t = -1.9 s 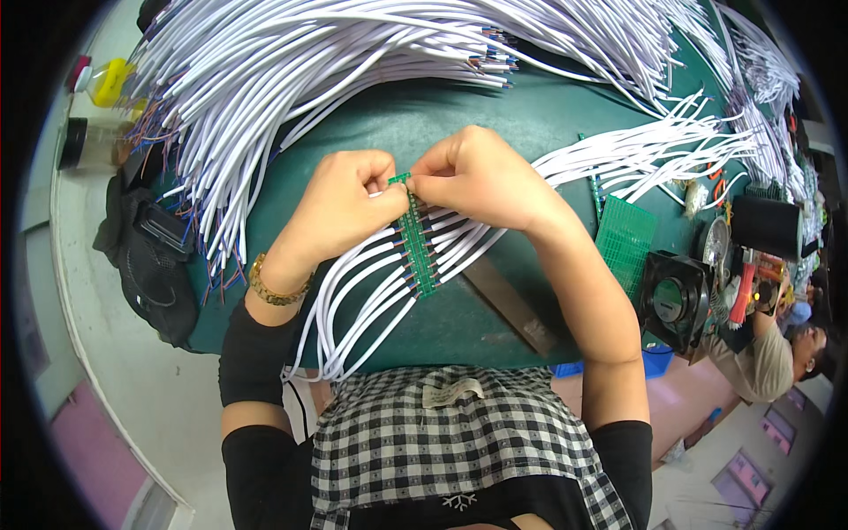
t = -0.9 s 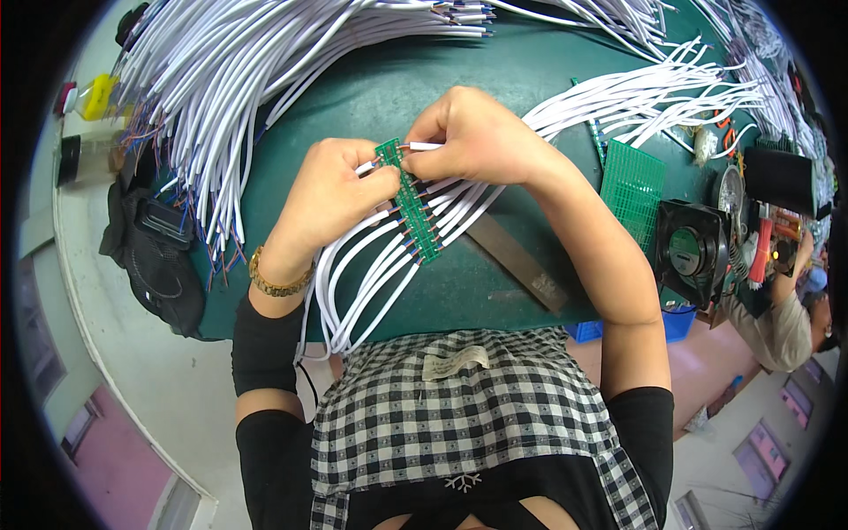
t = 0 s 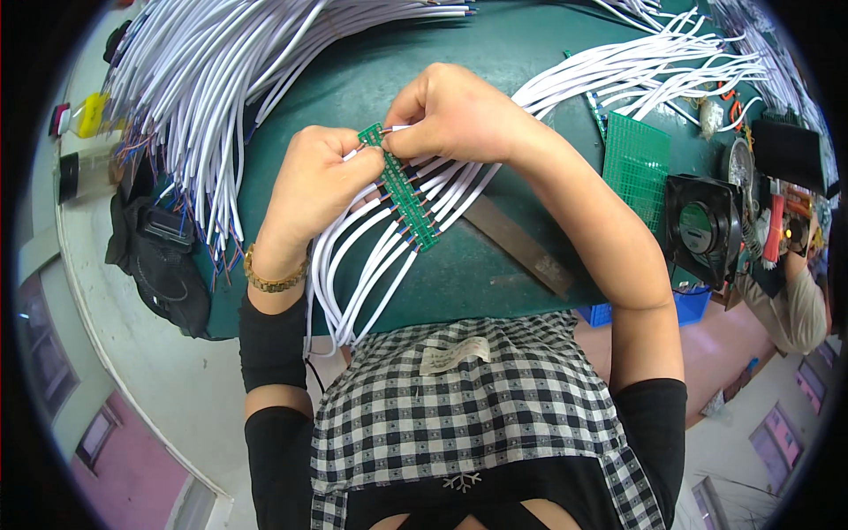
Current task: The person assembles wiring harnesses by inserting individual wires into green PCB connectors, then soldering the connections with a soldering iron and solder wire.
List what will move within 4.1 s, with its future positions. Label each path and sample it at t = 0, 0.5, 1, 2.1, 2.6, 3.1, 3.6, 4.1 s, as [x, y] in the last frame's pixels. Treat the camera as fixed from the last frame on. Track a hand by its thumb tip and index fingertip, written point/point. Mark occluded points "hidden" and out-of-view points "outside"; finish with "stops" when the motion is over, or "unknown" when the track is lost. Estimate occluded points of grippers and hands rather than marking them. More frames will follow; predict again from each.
green circuit strip with white cables: [405, 184] [408, 186] [407, 185] [414, 201] [418, 201] [426, 211] [433, 227] [427, 216]
green circuit strip with white cables: [394, 191] [396, 192] [394, 191] [401, 206] [406, 208] [414, 216] [418, 234] [403, 216]
left hand: [376, 155]/[371, 180] [377, 156]/[376, 178] [384, 156]/[391, 171] [390, 170]/[393, 186] [390, 171]/[398, 182] [393, 168]/[402, 182] [391, 166]/[404, 166] [392, 183]/[399, 194]
right hand: [400, 146]/[399, 140] [400, 144]/[406, 142] [543, 134]/[559, 89] [450, 68]/[437, 70] [375, 78]/[373, 67] [332, 83]/[333, 82] [273, 120]/[292, 108] [381, 80]/[351, 62]

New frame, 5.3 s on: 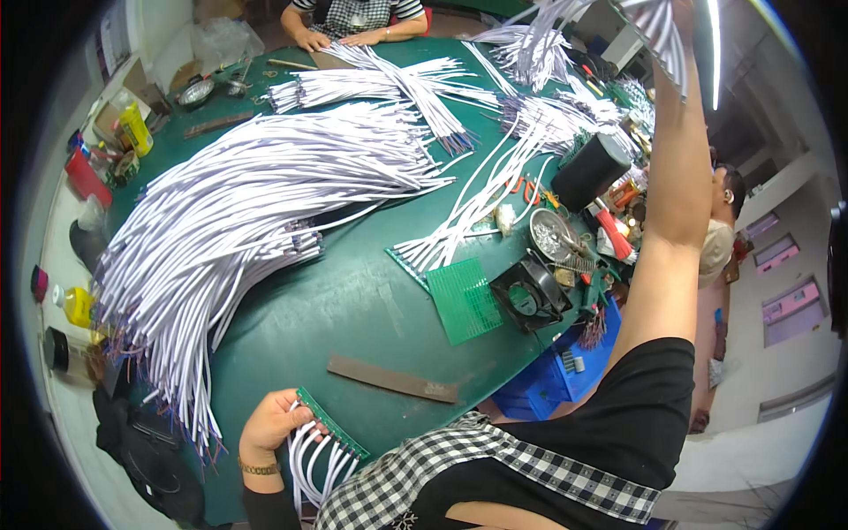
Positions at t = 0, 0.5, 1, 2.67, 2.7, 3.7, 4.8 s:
green circuit strip with white cables: [652, 46] [457, 259] [449, 276] stops
green circuit strip with white cables: [331, 423] [329, 425] [337, 445] [510, 412] [508, 412] [412, 368] [381, 399]
left hand: [312, 411]/[320, 414] [309, 413]/[317, 415] [318, 434]/[322, 433] [160, 36]/[148, 35] [203, 12]/[190, 9] [474, 157]/[499, 162] [353, 377]/[353, 383]
right hand: outside [466, 178]/[462, 185] [390, 402]/[370, 376] [498, 383]/[467, 391] [488, 391]/[456, 403] [418, 373]/[394, 372] [416, 415]/[396, 426]

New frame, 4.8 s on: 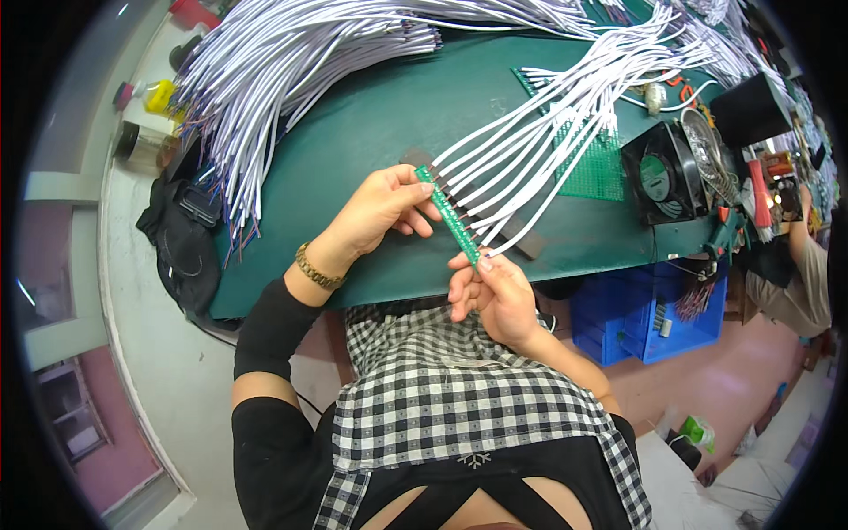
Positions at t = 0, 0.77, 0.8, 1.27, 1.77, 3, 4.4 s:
green circuit strip with white cables: [450, 217] [465, 231] stops
green soldering gun: [725, 228] [725, 228] [725, 228] [725, 228] [725, 228] [725, 228] [727, 205]
white cable: hidden hidden hidden hidden hidden [215, 57] [275, 242]
white cable: hidden hidden hidden hidden hidden [220, 62] [268, 248]
white cable: hidden hidden hidden hidden hidden [227, 68] [264, 238]
white cable: hidden hidden hidden hidden hidden [229, 71] [280, 214]
left hand: [428, 182]/[427, 192] [417, 170]/[409, 172] [420, 170]/[412, 171] [407, 23]/[405, 16] [468, 2]/outside unknown
right hand: [483, 256]/[454, 263] [530, 294]/[529, 282] [525, 296]/[524, 287] [499, 300]/[495, 293] [488, 298]/[484, 289] [486, 306]/[484, 300] [725, 211]/[728, 219]

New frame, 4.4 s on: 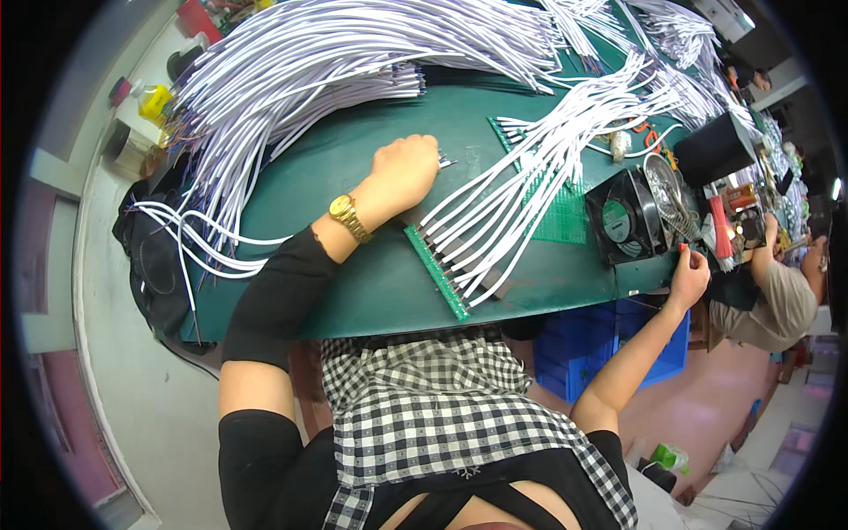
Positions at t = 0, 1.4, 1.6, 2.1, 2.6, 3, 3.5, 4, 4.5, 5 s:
green soldering gun: [689, 241] [700, 269] [712, 300] [670, 357] [526, 332] [517, 335] [515, 338] [507, 336] [512, 343] [515, 349]
white cable: [252, 269] hidden [255, 235] [272, 224] [277, 228] stops
white cable: [245, 274] [297, 264] stops
white cable: [242, 264] hidden hidden [290, 253] stops
white cable: [258, 241] hidden hidden [285, 213] stops
left hand: [435, 167]/[425, 157] [364, 162]/[358, 165] [407, 263]/[409, 259] [380, 225]/[379, 223] [396, 239]/[385, 238] [402, 241]/[389, 241] stops
right hand: [687, 246]/[690, 254] [682, 262]/[690, 260] [683, 291]/[698, 290] [644, 334]/[664, 322] [488, 348]/[499, 319] [479, 351]/[483, 332] [478, 360]/[482, 354] [473, 360]/[479, 347] [476, 367]/[482, 349] [488, 356]/[489, 340]

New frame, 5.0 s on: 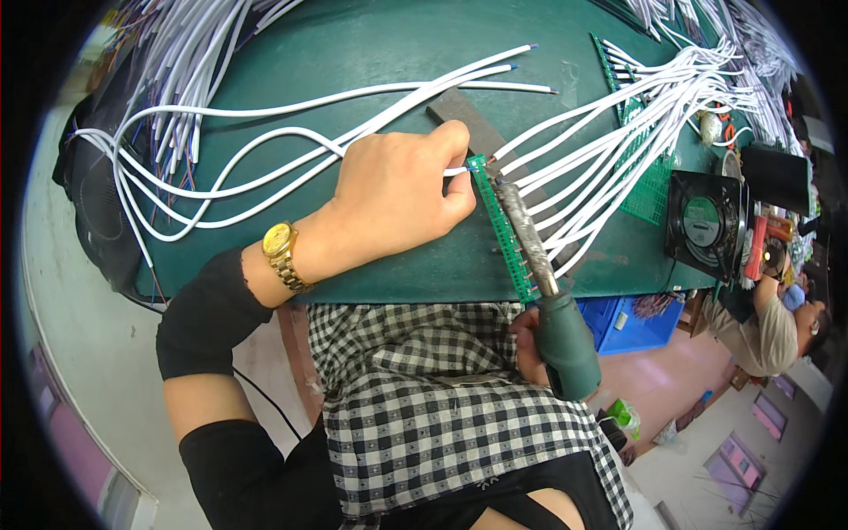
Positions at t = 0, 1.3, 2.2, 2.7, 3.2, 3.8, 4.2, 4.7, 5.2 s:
green soldering gun: [562, 334] [582, 319] [558, 331] [562, 324] [590, 307] [624, 244] [652, 262] [624, 248] [597, 323]
white cable: [257, 140] [263, 123] stops
white cable: [292, 187] [335, 151] [264, 188] [268, 187] [270, 184] [320, 192] [315, 203] [304, 195] [283, 176]
left hand: [455, 176]/[441, 169] [499, 5]/[486, 8] [431, 199]/[418, 192] [434, 201]/[421, 197] [436, 194]/[429, 195] [496, 295]/[481, 278] [518, 290]/[496, 286] [480, 259]/[482, 255] [433, 185]/[418, 189]
right hand: [522, 327]/[527, 309] [536, 312]/[542, 310] [506, 333]/[514, 319] [511, 327]/[516, 319] [528, 327]/[543, 296] [524, 298]/[558, 227] [545, 288]/[587, 235] [531, 280]/[570, 232] [522, 334]/[557, 295]

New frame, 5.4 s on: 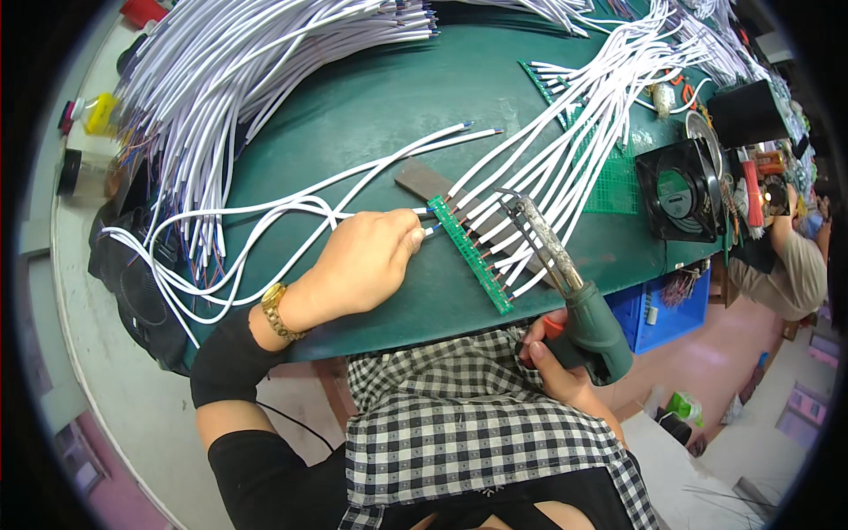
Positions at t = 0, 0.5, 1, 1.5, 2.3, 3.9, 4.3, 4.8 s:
green soldering gun: [592, 323] [571, 340] [572, 339] [570, 336] [577, 331] [564, 329] [566, 327] [579, 315]
left hand: [414, 234]/[403, 243] [417, 232]/[407, 243] [420, 233]/[409, 240] [416, 234]/[405, 243] [427, 219]/[412, 236] [426, 215]/[407, 229] [424, 217]/[404, 233] [422, 224]/[406, 234]
right hand: [527, 349]/[549, 311] [515, 353]/[520, 348] [517, 353]/[524, 347] [516, 351]/[522, 348] [516, 346]/[521, 334] [511, 343]/[513, 330] [515, 341]/[519, 333] [537, 326]/[539, 326]

